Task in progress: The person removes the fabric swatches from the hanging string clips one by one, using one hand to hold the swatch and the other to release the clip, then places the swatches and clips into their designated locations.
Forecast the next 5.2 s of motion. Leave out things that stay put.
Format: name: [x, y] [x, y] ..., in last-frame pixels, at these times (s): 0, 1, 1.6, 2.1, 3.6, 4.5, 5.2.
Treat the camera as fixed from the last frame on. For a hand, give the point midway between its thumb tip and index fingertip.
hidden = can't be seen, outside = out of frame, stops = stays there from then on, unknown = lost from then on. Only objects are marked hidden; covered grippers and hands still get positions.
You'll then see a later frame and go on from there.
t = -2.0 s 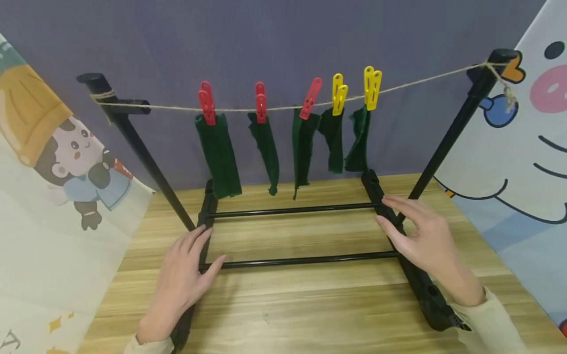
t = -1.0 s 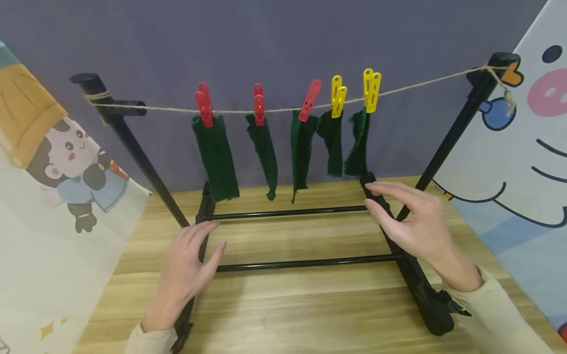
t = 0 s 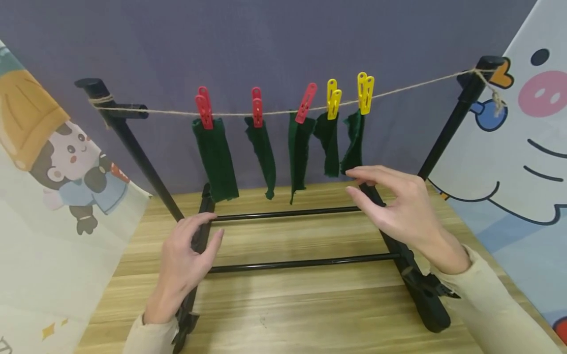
left hand: [219, 226] [219, 212] [209, 201] [208, 188] [203, 134] [211, 129] [210, 128]
right hand: [352, 186] [333, 173] [316, 165] [297, 152] [233, 113] [191, 95] [198, 100]

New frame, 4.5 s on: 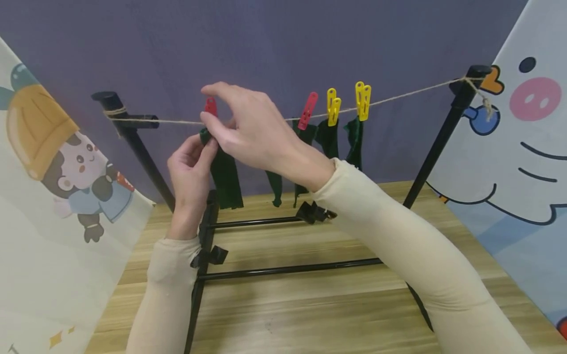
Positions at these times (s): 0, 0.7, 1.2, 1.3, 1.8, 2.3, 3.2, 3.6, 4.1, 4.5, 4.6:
wide green fabric swatch: [225, 170] [221, 169] [220, 168] [220, 168] [222, 168] [221, 171] [222, 187] [224, 194] [233, 204] [236, 218] [236, 220]
red clothespin: [211, 108] [213, 118] [216, 119] [217, 118] [219, 110] [223, 106] [243, 132] [249, 142] [259, 159] [266, 173] [269, 175]
left hand: [218, 136] [217, 136] [215, 134] [215, 134] [216, 135] [216, 140] [219, 156] [224, 164] [231, 175] [237, 188] [237, 191]
right hand: [201, 105] [207, 109] [214, 113] [215, 112] [220, 102] [225, 97] [240, 134] [246, 144] [257, 162] [265, 175] [269, 178]

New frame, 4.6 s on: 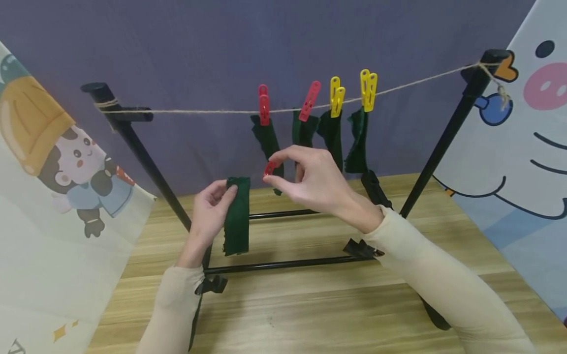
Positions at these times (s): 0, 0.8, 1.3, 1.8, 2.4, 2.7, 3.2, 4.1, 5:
wide green fabric swatch: [237, 216] [241, 229] [240, 242] [233, 252] [226, 265] [223, 267] [224, 286] [232, 300] [228, 299]
red clothespin: [269, 170] [280, 194] [300, 206] [317, 220] [337, 236] [350, 245] [367, 258] [363, 278] [361, 278]
left hand: [237, 187] [243, 203] [240, 218] [233, 228] [225, 245] [220, 252] [224, 275] [236, 290] [229, 274]
right hand: [268, 173] [287, 197] [305, 210] [324, 223] [347, 241] [361, 249] [379, 262] [375, 286] [371, 268]

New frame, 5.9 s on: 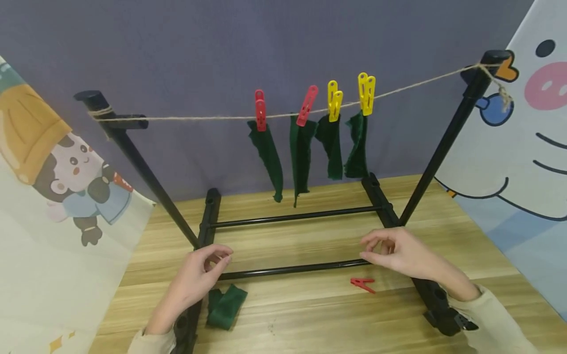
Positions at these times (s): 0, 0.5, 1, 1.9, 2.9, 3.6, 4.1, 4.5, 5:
left hand: [234, 259] [237, 249] [238, 238] [242, 223] [258, 196] [256, 166] [260, 139] [269, 136] [268, 134]
right hand: [366, 253] [368, 235] [361, 221] [350, 209] [327, 182] [308, 150] [286, 114] [269, 97] [252, 102]

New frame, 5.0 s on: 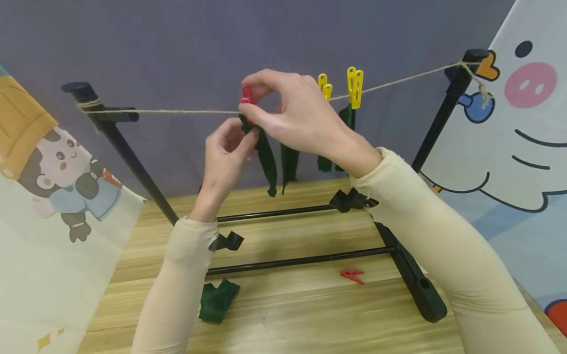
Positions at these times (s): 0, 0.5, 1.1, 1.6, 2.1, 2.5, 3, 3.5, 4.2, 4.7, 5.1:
narrow tapered green fabric swatch: [265, 155] [262, 154] [257, 155] [253, 163] [253, 169] [249, 173] [246, 181] [245, 188] [247, 203] [247, 212] [247, 219]
red clothespin: [247, 101] [252, 105] [253, 103] [257, 96] [260, 104] [271, 116] [276, 136] [285, 153] [294, 170] [299, 183] [301, 193]
left hand: [259, 129] [257, 126] [252, 130] [249, 141] [250, 148] [246, 153] [242, 162] [241, 173] [242, 187] [240, 195] [242, 201]
right hand: [243, 96] [249, 100] [252, 98] [259, 92] [265, 101] [276, 115] [279, 137] [289, 153] [298, 174] [304, 188] [306, 196]

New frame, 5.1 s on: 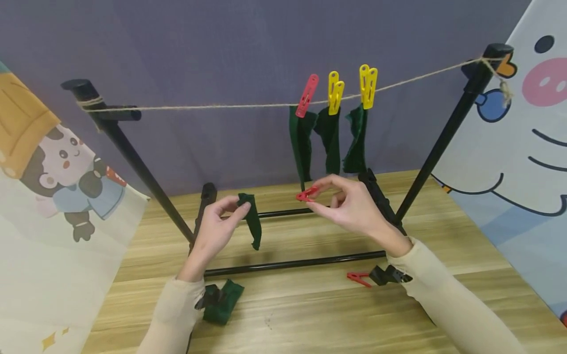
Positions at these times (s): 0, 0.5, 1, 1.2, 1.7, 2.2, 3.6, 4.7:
narrow tapered green fabric swatch: [252, 220] [252, 232] [245, 240] [243, 246] [241, 261] [234, 274] [236, 297] [234, 297]
red clothespin: [308, 195] [315, 200] [320, 210] [323, 216] [325, 225] [329, 231] [346, 268] [348, 278]
left hand: [247, 202] [246, 212] [242, 220] [239, 227] [238, 248] [234, 264] [235, 296] [234, 284]
right hand: [313, 198] [321, 204] [327, 214] [329, 219] [331, 226] [336, 231] [352, 273] [357, 280]

